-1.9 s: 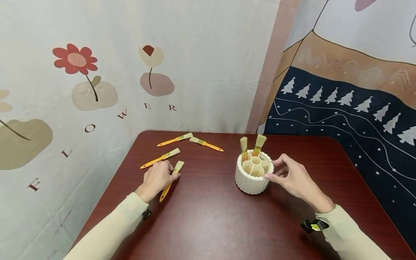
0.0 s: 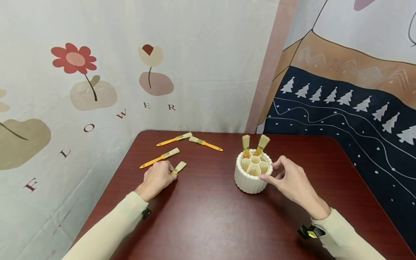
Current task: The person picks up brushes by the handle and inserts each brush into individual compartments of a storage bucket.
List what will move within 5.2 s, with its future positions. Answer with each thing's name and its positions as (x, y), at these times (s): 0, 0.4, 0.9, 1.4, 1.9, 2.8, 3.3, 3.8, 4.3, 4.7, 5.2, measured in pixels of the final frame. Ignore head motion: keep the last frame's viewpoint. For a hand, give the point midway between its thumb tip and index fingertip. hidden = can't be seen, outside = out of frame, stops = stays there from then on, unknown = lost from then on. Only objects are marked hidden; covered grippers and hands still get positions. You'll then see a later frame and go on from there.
yellow-handled brush: (173, 176) (173, 174) (174, 171) (175, 166) (177, 163) (187, 160) (193, 159) (198, 157) (204, 154) (214, 152) (225, 150)
left hand: (169, 174) (168, 173) (168, 171) (170, 166) (173, 163) (183, 159) (190, 158) (195, 156) (201, 153) (210, 149) (220, 147)
right hand: (261, 174) (263, 171) (266, 159) (262, 156) (261, 157) (264, 162) (264, 163) stops

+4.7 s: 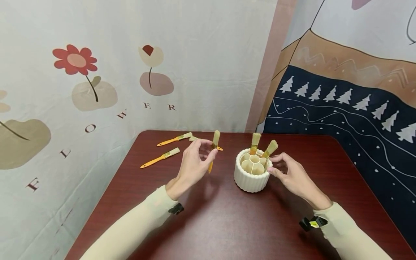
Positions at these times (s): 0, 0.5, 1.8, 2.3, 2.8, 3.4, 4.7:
yellow-handled brush: (213, 151) (224, 149) (235, 141) (239, 143) (241, 148) (241, 153) (242, 154)
left hand: (209, 148) (220, 146) (229, 138) (233, 140) (235, 145) (235, 152) (234, 155)

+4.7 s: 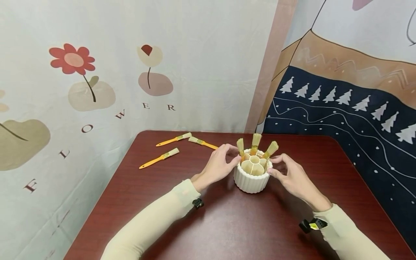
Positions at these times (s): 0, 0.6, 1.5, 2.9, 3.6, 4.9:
yellow-handled brush: (160, 157) (160, 157) (160, 157) (162, 158) (164, 158) (172, 162)
left hand: (234, 155) (225, 156) (194, 154) (160, 155) (162, 156) (172, 162)

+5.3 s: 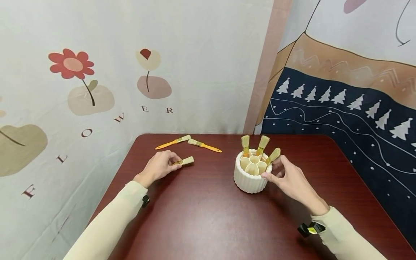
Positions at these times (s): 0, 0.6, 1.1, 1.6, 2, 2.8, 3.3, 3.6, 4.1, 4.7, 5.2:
yellow-handled brush: (176, 164) (185, 159) (192, 158) (203, 157) (208, 156) (215, 153) (220, 145) (223, 144) (227, 142) (236, 147) (239, 153)
left hand: (174, 164) (184, 160) (191, 159) (201, 158) (206, 157) (212, 152) (215, 143) (216, 142) (221, 142) (229, 146) (232, 151)
right hand: (262, 170) (264, 169) (263, 164) (262, 161) (263, 163) (263, 166) stops

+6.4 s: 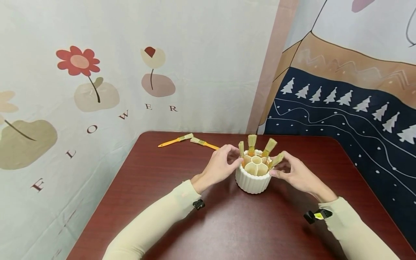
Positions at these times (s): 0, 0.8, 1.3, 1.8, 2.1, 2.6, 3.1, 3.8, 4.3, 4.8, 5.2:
yellow-handled brush: (177, 140) (177, 140) (177, 140) (177, 140) (177, 140) (177, 140) (176, 139) (172, 145) (179, 153) (181, 155) (183, 155)
left hand: (235, 157) (224, 153) (208, 151) (196, 148) (191, 145) (183, 143) (176, 145) (168, 149) (174, 155) (181, 155) (183, 156)

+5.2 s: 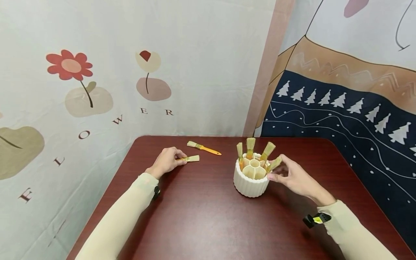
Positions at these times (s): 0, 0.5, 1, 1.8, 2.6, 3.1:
yellow-handled brush: (181, 160) (182, 159) (185, 156) (192, 156) (197, 156) (202, 156)
left hand: (180, 160) (181, 158) (183, 157) (189, 156) (195, 157) (199, 157)

